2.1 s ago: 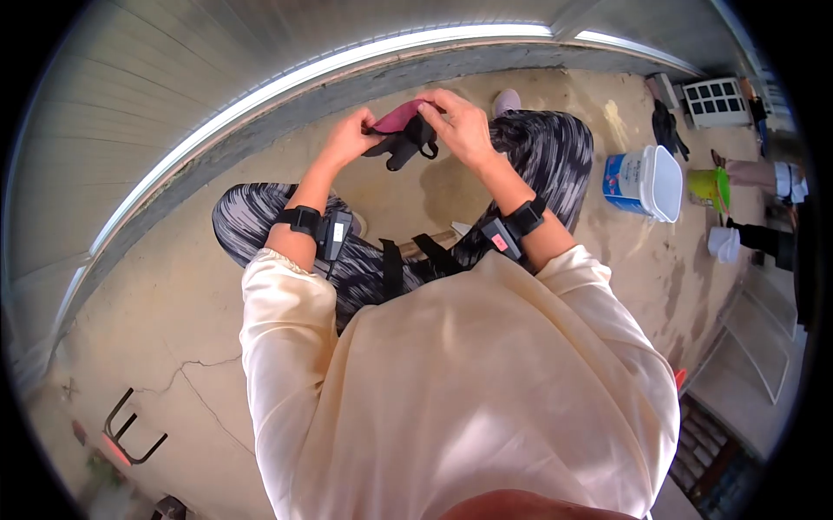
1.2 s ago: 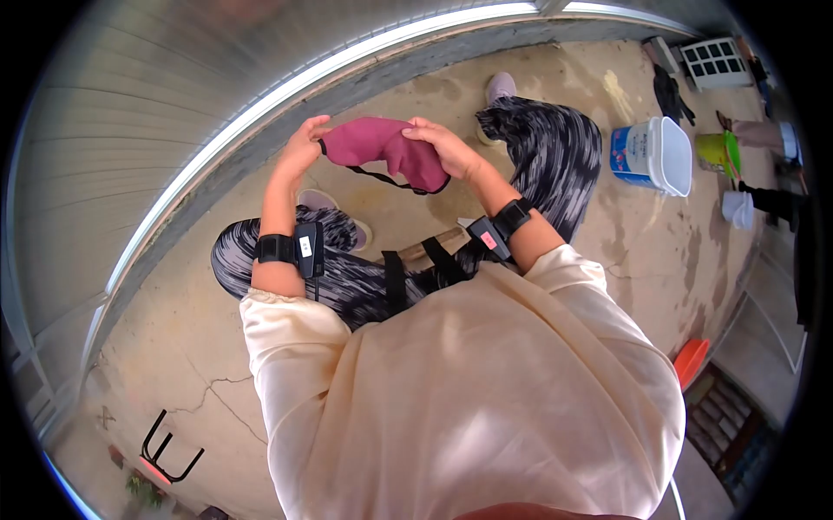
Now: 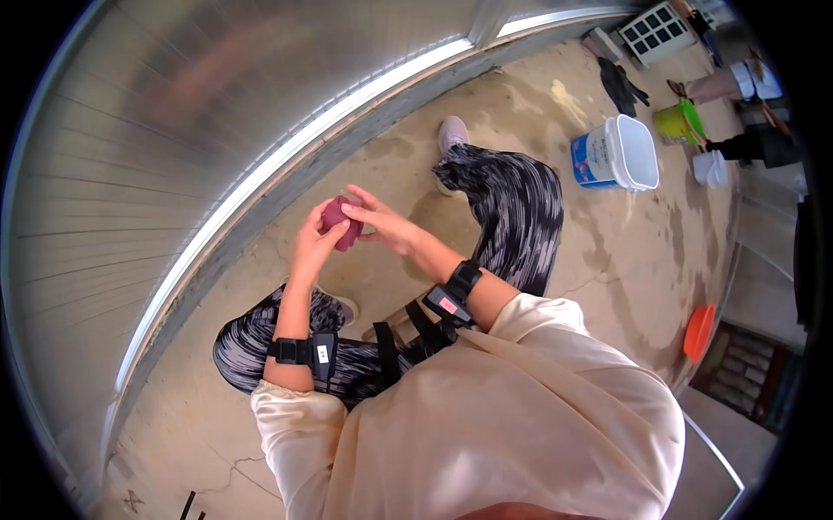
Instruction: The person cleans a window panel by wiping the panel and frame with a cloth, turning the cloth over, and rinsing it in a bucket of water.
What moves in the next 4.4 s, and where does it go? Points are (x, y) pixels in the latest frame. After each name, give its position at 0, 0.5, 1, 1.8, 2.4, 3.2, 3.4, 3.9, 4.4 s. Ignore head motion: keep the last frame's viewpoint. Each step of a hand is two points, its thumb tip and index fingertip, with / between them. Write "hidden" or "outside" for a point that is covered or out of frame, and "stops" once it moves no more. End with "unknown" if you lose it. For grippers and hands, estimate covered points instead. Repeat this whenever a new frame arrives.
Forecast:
maroon and grey cloth with black trim: (342, 221) (413, 100) (403, 98) (288, 208) (333, 208) (350, 184) (363, 147) (395, 111) (432, 84)
left hand: (347, 223)/(332, 201) (322, 222)/(307, 193) (314, 232)/(305, 205) (270, 228)/(254, 212) (328, 219)/(310, 216) (332, 205)/(325, 189) (350, 165)/(343, 149) (384, 123)/(379, 112) (422, 92)/(420, 82)
right hand: (347, 205)/(349, 196) (423, 77)/(425, 85) (398, 74)/(405, 80) (286, 192)/(284, 193) (338, 188)/(344, 185) (364, 147)/(357, 151) (375, 112)/(373, 113) (402, 80)/(403, 85) (440, 56)/(443, 63)

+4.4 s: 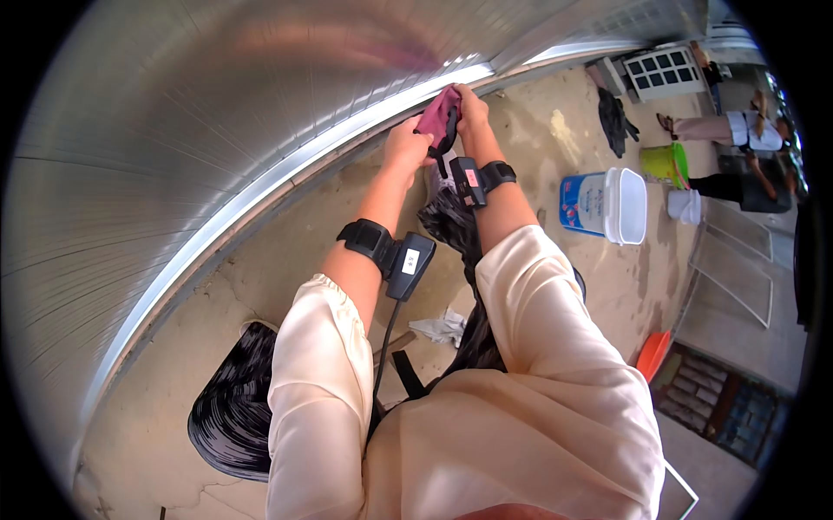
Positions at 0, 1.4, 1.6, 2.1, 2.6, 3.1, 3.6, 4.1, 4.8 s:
maroon and grey cloth with black trim: (440, 120) (326, 198) (272, 245) (245, 305) (281, 327) (301, 329) (307, 322) (159, 443) (124, 373)
left hand: (431, 135)/(428, 117) (313, 234)/(310, 214) (272, 282)/(268, 264) (252, 327)/(240, 315) (248, 336)/(238, 326) (248, 344)/(235, 341) (295, 350)/(263, 331) (133, 451)/(121, 425) (108, 377)/(113, 370)
right hand: (454, 81)/(454, 89) (340, 136)/(355, 139) (273, 183)/(292, 182) (235, 289)/(236, 283) (320, 324)/(310, 316) (326, 303)/(323, 290) (320, 314)/(307, 295) (322, 364)/(299, 345) (384, 261)/(374, 252)

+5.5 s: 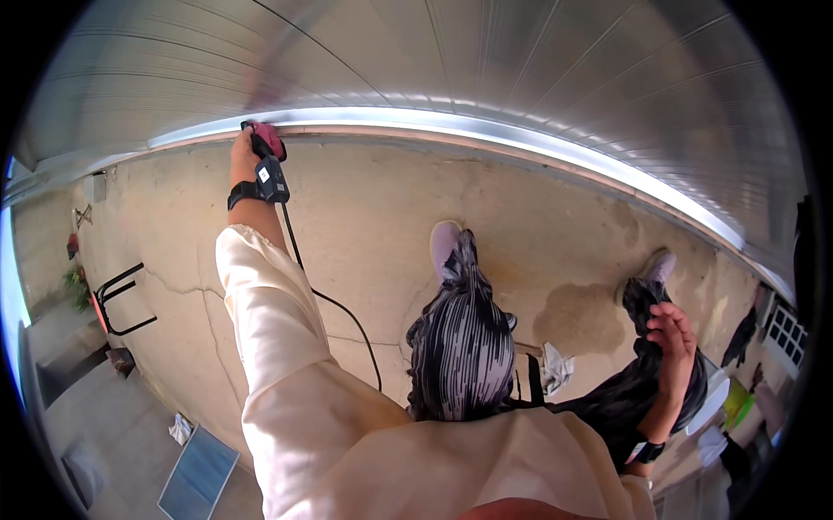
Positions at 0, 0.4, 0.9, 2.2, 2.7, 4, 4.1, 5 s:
maroon and grey cloth with black trim: (267, 139) (299, 141) (449, 153) (612, 297) (727, 256) (544, 199) (589, 212) (449, 212)
left hand: (253, 126)/(257, 124) (288, 120)/(292, 120) (439, 123)/(442, 123) (627, 323)/(635, 292) (619, 334)/(630, 313) (579, 345)/(593, 319) (586, 363)/(600, 339) (514, 317)/(516, 282)
right hand: (672, 316)/(663, 305) (672, 333)/(662, 323) (685, 385)/(680, 372) (633, 283)/(623, 279) (741, 255)/(740, 266) (557, 201)/(568, 184) (596, 210)/(616, 205) (449, 200)/(442, 173)

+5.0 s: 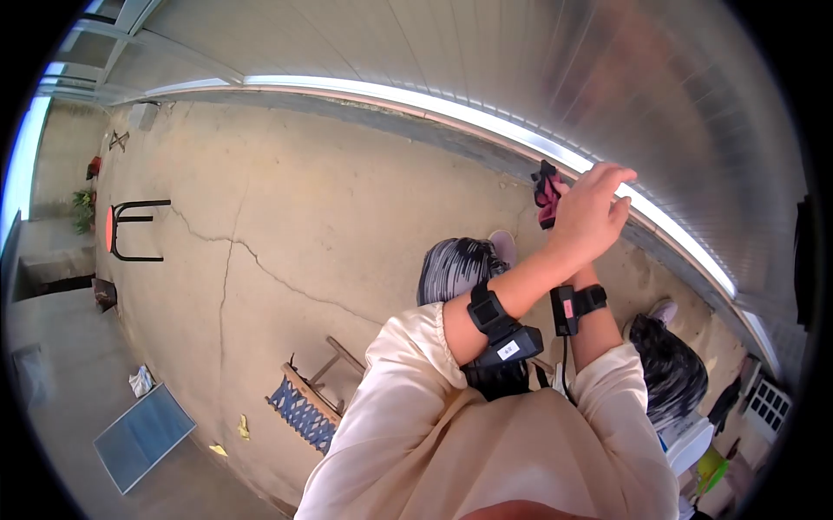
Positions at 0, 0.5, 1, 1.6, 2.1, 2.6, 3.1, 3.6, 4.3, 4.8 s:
maroon and grey cloth with black trim: (547, 194) (676, 301) (600, 234) (577, 212) (574, 212) (551, 194) (552, 201) (569, 224) (532, 204) (539, 196)
white bucket with blue label: (690, 445) (690, 445) (690, 445) (687, 447) (688, 443) (667, 443) (649, 443) (651, 395) (654, 324) (643, 334)
left hand: (625, 200)/(629, 176) (676, 324)/(678, 284) (615, 225)/(614, 214) (588, 195)/(587, 194) (578, 196)/(583, 196) (556, 181)/(561, 180) (550, 189)/(558, 186) (572, 219)/(573, 193) (534, 201)/(529, 180) (552, 195)/(534, 158)
right hand: (553, 182)/(546, 168) (689, 303)/(682, 278) (688, 447)/(692, 436) (680, 456)/(670, 451) (674, 451)/(673, 444) (648, 460)/(643, 453) (628, 473)/(623, 465) (647, 433)/(640, 431) (652, 375)/(647, 369) (660, 375)/(656, 371)

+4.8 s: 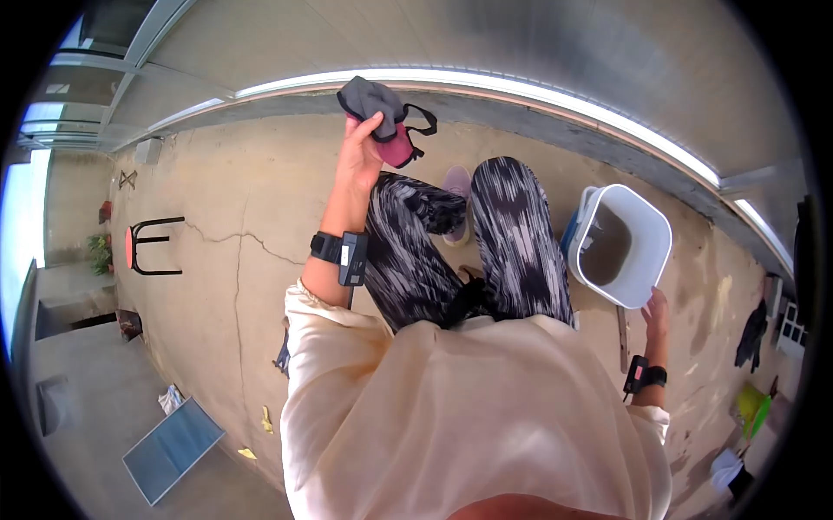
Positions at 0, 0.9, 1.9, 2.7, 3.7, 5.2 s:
maroon and grey cloth with black trim: (380, 121) (318, 139) (311, 112) (402, 103) (373, 152) (599, 243)
left hand: (382, 116)/(372, 95) (301, 142)/(316, 126) (307, 105)/(300, 103) (409, 110)/(398, 95) (366, 138)/(367, 134) (637, 188)/(632, 171)
right hand: (652, 291)/(651, 289) (672, 332)/(685, 334) (683, 360)/(697, 360) (651, 339)/(664, 338) (651, 306)/(660, 296) (606, 257)/(602, 248)

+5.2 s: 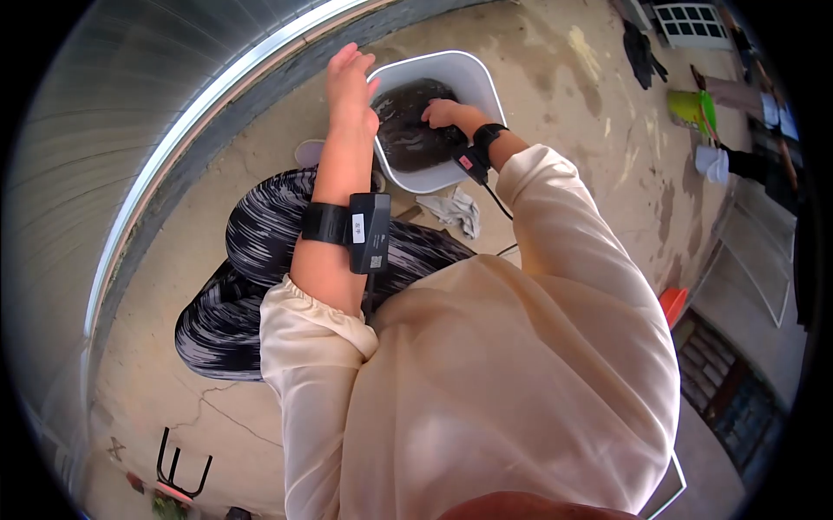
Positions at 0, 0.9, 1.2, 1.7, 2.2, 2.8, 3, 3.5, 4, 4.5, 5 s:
maroon and grey cloth with black trim: (414, 120) (408, 118) (405, 125) (432, 137) (426, 119) (456, 120) (460, 130) (430, 112) (424, 109) (449, 138) (452, 119)
left hand: (370, 57)/(354, 46) (359, 55)/(351, 45) (357, 58)/(349, 48) (361, 61)/(355, 52) (368, 63)/(361, 56) (428, 101)/(409, 110) (439, 100)/(455, 112) (439, 104)/(441, 116) (421, 91)/(407, 100) (428, 108)/(424, 119) (449, 93)/(450, 107)
right hand: (431, 124)/(421, 120) (429, 111)/(421, 107) (411, 142)/(412, 142) (446, 127)/(445, 131) (439, 118)/(435, 122) (489, 107)/(477, 105) (469, 112)/(473, 106) (449, 94)/(452, 105) (429, 131)/(429, 118) (468, 136)/(455, 129) (457, 96)/(435, 95)

